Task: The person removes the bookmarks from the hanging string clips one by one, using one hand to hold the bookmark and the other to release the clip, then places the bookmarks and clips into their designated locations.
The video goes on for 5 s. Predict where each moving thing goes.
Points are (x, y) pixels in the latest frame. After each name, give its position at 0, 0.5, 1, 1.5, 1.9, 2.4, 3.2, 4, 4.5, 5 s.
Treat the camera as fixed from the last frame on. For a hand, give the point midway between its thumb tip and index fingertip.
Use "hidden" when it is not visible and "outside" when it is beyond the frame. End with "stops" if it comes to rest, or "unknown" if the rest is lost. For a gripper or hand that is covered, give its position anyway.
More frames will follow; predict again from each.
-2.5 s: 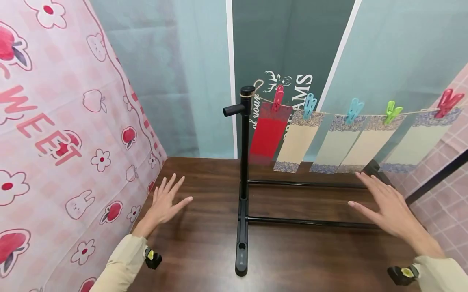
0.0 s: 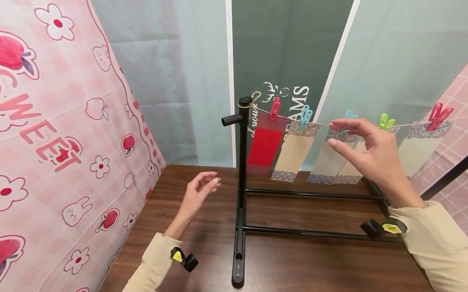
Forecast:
left hand: (220, 179) (229, 179) (236, 179) (241, 179) (247, 181) (254, 187) (259, 185) (259, 180) stops
right hand: (340, 133) (328, 122) (315, 116) (306, 107) (297, 106) (291, 106) (286, 105) (283, 105) stops

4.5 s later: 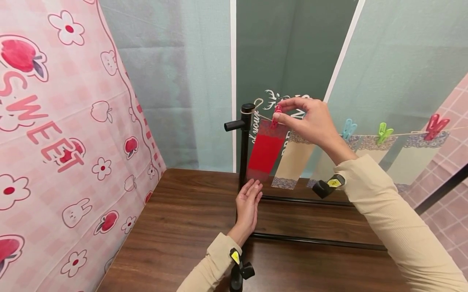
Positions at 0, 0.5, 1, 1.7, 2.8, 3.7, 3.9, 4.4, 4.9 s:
red plastic clip: (276, 116) (276, 116) (277, 117) (278, 117) (279, 115) (282, 110) (284, 109) (290, 104) (298, 110)
left hand: (260, 184) (262, 184) (262, 185) (263, 186) (259, 186) (258, 187) (258, 188) (256, 188) (252, 190)
right hand: (282, 111) (282, 110) (282, 112) (283, 111) (286, 108) (291, 104) (292, 103) (299, 98) (307, 103)

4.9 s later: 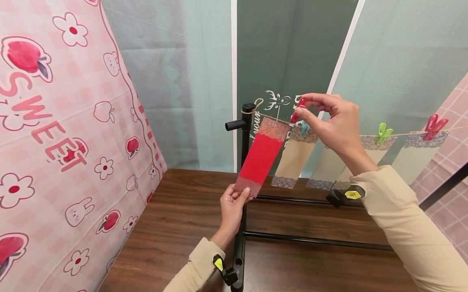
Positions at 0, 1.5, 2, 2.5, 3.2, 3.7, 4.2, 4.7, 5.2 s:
red bookmark: (260, 158) (261, 163) (261, 164) (259, 165) (254, 173) (247, 180) (239, 189) (224, 194) (208, 198)
red plastic clip: (298, 110) (311, 126) (316, 138) (320, 146) (327, 167) (327, 179) (328, 191) (327, 202) (326, 211)
left hand: (252, 189) (249, 194) (247, 195) (243, 196) (239, 205) (231, 212) (224, 220) (211, 227) (197, 232)
right hand: (306, 103) (320, 121) (325, 134) (330, 145) (336, 170) (336, 183) (336, 193) (335, 205) (334, 215)

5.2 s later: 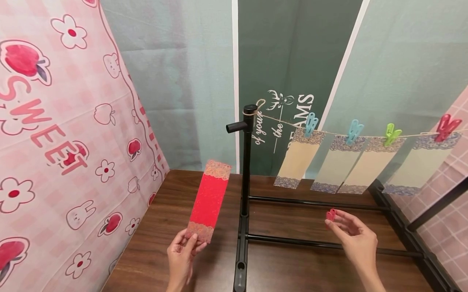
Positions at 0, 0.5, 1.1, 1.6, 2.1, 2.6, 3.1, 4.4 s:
red bookmark: (209, 201) (204, 204) (200, 210) (197, 210) (198, 208) (200, 208) (199, 206) (197, 212)
red plastic clip: (331, 215) (329, 230) (327, 244) (317, 247) (310, 253) (310, 255) (310, 258) (309, 259)
left hand: (199, 236) (195, 238) (192, 241) (190, 240) (190, 236) stops
right hand: (339, 219) (337, 234) (335, 247) (325, 251) (317, 257) (315, 260) (315, 263) (314, 266)

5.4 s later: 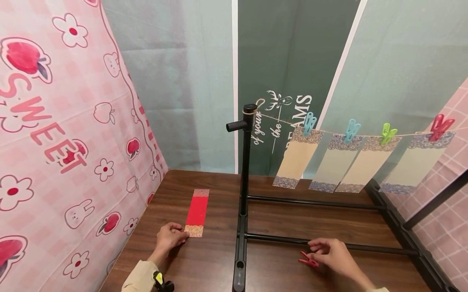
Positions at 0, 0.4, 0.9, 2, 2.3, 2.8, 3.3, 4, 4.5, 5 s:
left hand: (187, 235) (188, 231) (196, 223) (214, 207) (219, 204) (229, 199) (238, 196) (255, 190) (265, 185) (272, 180)
right hand: (315, 254) (316, 245) (321, 234) (337, 197) (338, 189) (338, 173) (340, 158) (337, 140) (332, 130) (326, 124)

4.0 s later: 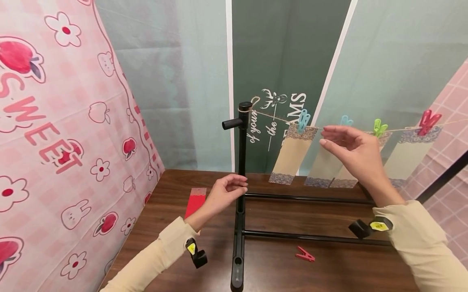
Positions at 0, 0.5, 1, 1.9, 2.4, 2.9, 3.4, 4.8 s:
left hand: (252, 187) (261, 182) (268, 177) (272, 177) (273, 178) (276, 179) (280, 184) (279, 183)
right hand: (331, 136) (326, 127) (320, 121) (314, 115) (312, 114) (310, 115) (311, 116) (315, 112)

